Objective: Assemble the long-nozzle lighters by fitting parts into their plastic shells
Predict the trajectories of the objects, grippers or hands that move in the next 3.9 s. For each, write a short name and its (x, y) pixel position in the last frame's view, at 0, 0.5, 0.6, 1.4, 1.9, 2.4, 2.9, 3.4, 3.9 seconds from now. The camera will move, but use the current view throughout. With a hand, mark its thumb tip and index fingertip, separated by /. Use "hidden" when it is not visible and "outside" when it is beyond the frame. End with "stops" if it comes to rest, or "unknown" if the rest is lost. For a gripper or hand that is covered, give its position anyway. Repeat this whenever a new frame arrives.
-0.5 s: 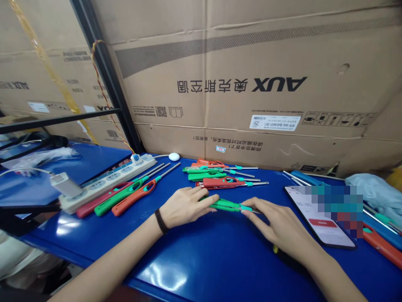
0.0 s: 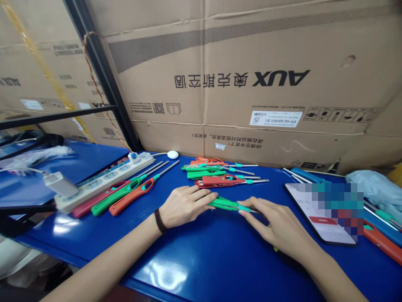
green long-nozzle lighter: (230, 206) (230, 208) (231, 209) (231, 208) (233, 212) (232, 217) (232, 218) (236, 204) (236, 207)
left hand: (213, 207)/(216, 196) (214, 209)/(218, 198) (214, 210)/(220, 198) (213, 208)/(220, 198) (216, 214)/(222, 204) (222, 222)/(226, 213) (222, 225)/(230, 218) (216, 206)/(217, 199) (218, 210)/(219, 204)
right hand: (244, 212)/(238, 206) (240, 217)/(235, 206) (241, 216)/(236, 208) (242, 214)/(237, 205) (239, 218)/(235, 207) (233, 219)/(229, 214) (233, 220)/(229, 218) (244, 208)/(241, 204) (242, 211)/(237, 206)

